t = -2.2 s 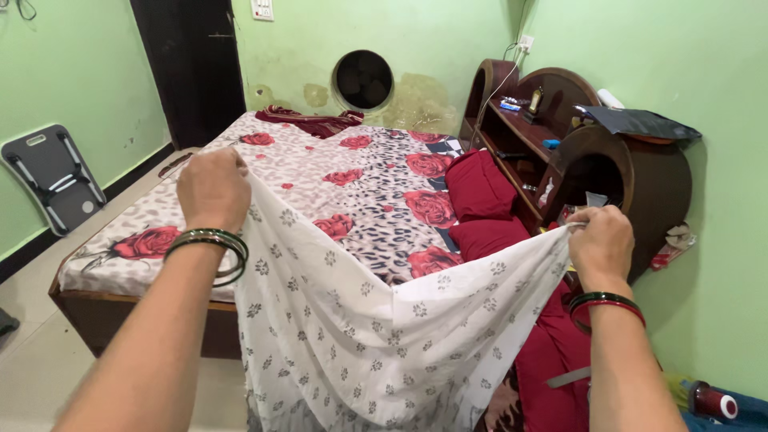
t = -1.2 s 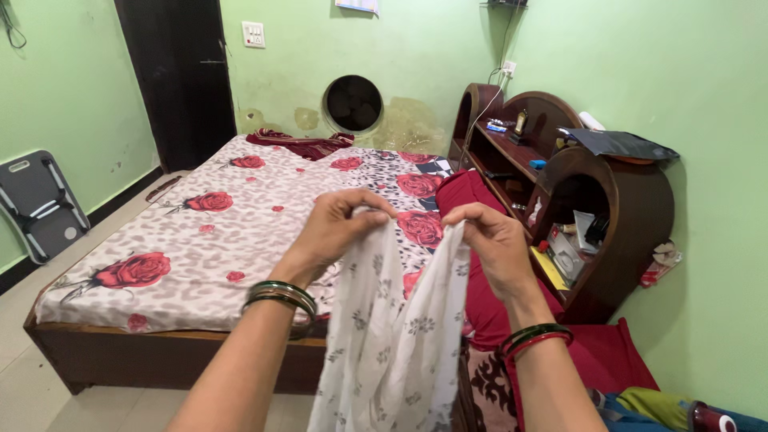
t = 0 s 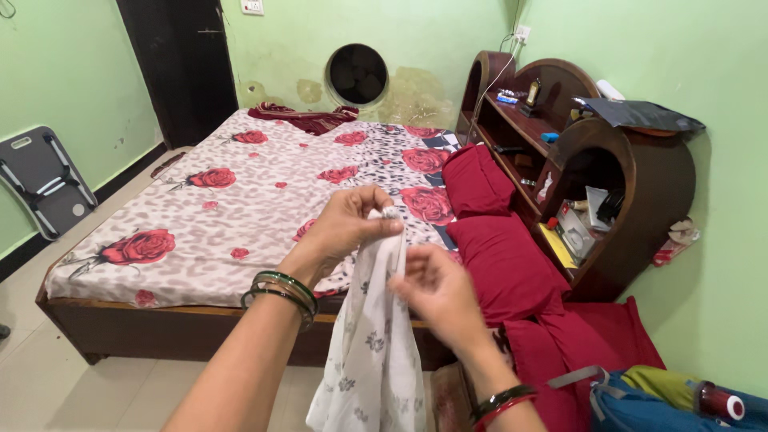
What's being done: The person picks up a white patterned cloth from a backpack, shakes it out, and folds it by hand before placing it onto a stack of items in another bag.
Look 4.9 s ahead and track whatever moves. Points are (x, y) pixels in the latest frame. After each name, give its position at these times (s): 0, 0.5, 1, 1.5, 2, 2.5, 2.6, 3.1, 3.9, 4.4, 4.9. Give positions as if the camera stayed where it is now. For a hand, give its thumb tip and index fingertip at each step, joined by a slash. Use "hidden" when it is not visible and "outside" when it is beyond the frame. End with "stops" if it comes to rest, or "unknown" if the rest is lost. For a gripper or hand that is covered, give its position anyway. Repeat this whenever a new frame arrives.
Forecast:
white floral-patterned cloth: (374, 342) (363, 313) (351, 306) (334, 308) (351, 304) (374, 299) (375, 291) (381, 290) (379, 308) (368, 318) (369, 320)
left hand: (400, 225)/(392, 216) (345, 188)/(332, 188) (276, 118)/(265, 123) (201, 156)/(190, 162) (238, 152)/(221, 156) (267, 163)/(256, 159) (270, 162)/(258, 153) (258, 155)/(257, 147) (272, 187)/(274, 193) (281, 200)/(278, 206) (358, 202)/(354, 212)
right hand: (393, 279)/(398, 261) (416, 285)/(394, 279) (418, 400)/(419, 371) (474, 283)/(471, 261) (513, 250)/(538, 216) (525, 198)/(542, 199) (524, 192)/(540, 192) (559, 182)/(564, 184) (545, 226)/(546, 230) (509, 236)/(509, 238) (424, 227)/(424, 233)

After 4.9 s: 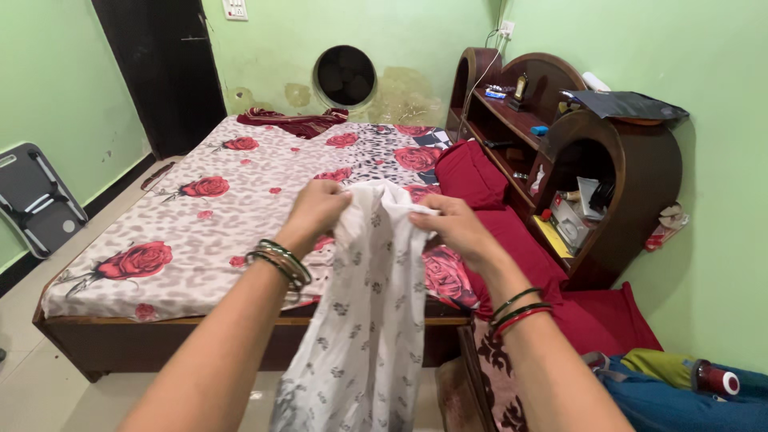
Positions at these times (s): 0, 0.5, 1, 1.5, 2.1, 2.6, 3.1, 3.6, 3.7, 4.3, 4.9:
white floral-patterned cloth: (366, 310) (386, 307) (393, 288) (384, 295) (375, 303) (406, 274) (451, 244) (393, 349) (388, 361) (397, 344) (383, 353)
left hand: (350, 197)/(347, 207) (390, 194)/(387, 202) (363, 223)/(355, 205) (371, 203)/(361, 198) (385, 183)/(384, 193) (395, 239)/(388, 176) (409, 356)/(423, 334) (395, 273)/(404, 274) (393, 275)/(402, 272) (382, 271)/(393, 279) (398, 305)/(374, 255)
right hand: (414, 217)/(415, 223) (402, 227)/(400, 212) (431, 205)/(425, 186) (441, 203)/(437, 184) (406, 200)/(398, 183) (423, 185)/(412, 154) (527, 76)/(521, 51) (413, 278)/(405, 244) (391, 322)/(385, 263) (403, 306)/(406, 286) (395, 282)/(399, 273)

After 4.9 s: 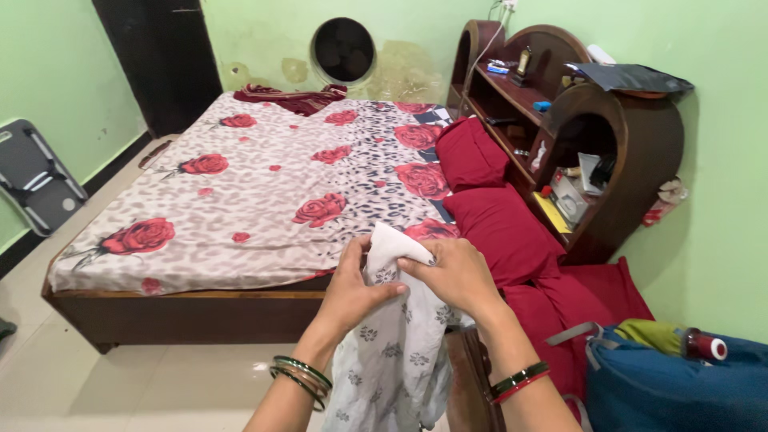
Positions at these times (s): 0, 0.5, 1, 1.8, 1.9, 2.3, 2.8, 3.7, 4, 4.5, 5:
white floral-patterned cloth: (390, 336) (372, 355) (321, 388) outside outside hidden hidden hidden hidden hidden hidden
left hand: (404, 288)/(379, 236) (373, 325)/(363, 279) (316, 360)/(310, 343) outside outside unknown
right hand: (402, 265)/(406, 255) (357, 283)/(357, 268) (291, 306)/(286, 292) outside outside unknown

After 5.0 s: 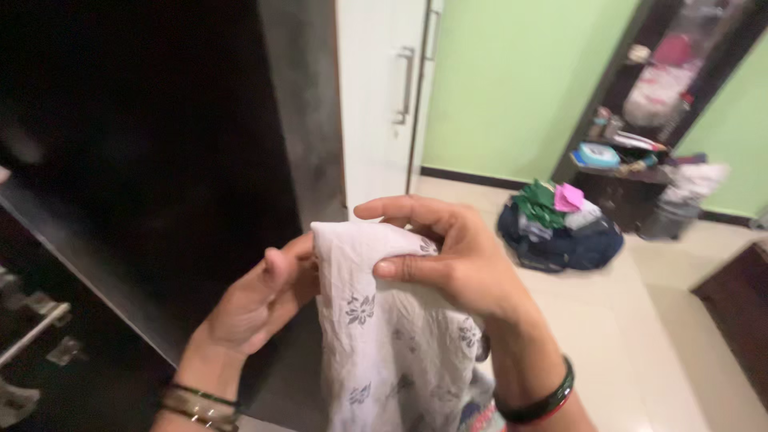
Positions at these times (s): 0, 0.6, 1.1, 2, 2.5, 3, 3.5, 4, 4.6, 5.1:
white floral-patterned cloth: (394, 336) (451, 273) (505, 245) (580, 156) (606, 128) (587, 141) (551, 168) (538, 177) (528, 182) (540, 171)
left hand: (288, 259)/(351, 243) (408, 300)/(423, 318) (494, 225)/(518, 243) (585, 128)/(590, 138) (597, 131)/(604, 116) (572, 138)/(576, 138) (533, 168)/(534, 168) (532, 162)/(527, 163) (526, 191)/(536, 179) (543, 186)/(549, 174)
right hand: (376, 273)/(363, 218) (481, 175)/(494, 149) (525, 256)/(529, 187) (602, 150)/(608, 123) (613, 117)/(613, 110) (599, 133)/(600, 131) (567, 166)/(565, 168) (559, 182)/(556, 187) (531, 197)/(541, 186) (545, 191)/(560, 181)

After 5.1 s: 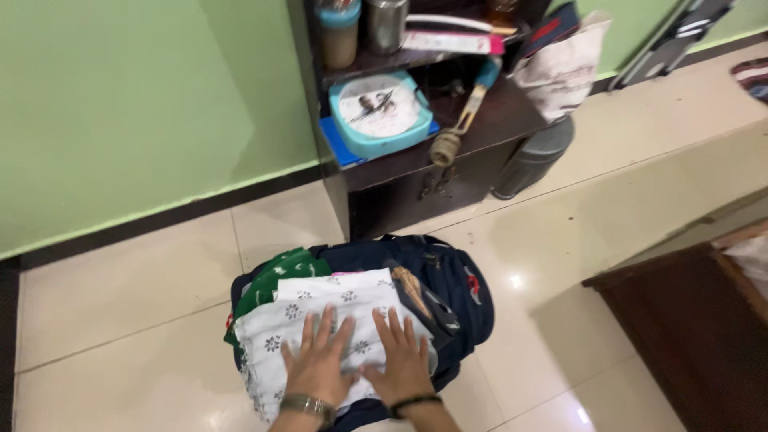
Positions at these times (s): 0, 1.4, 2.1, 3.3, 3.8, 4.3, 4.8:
left hand: (353, 384)/(347, 321) outside unknown

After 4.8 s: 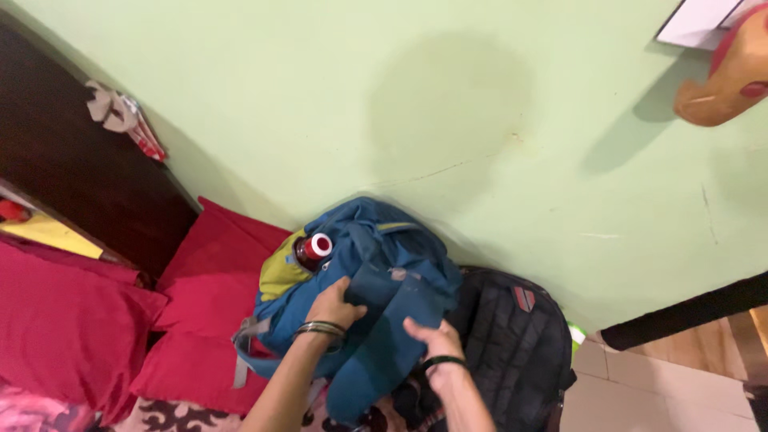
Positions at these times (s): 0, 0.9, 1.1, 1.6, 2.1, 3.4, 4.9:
teal backpack with green pocket: (358, 294) (355, 310) (350, 317) (335, 332) (316, 401) outside hidden
left hand: (363, 309)/(350, 283) (356, 333)/(340, 322) (352, 346)/(340, 343) (311, 363)/(301, 379) (204, 401)/outside unknown
right hand: (406, 324)/(411, 316) (409, 336)/(410, 353) (403, 356)/(412, 363) (379, 366)/(390, 369) (321, 376)/(324, 379) unknown

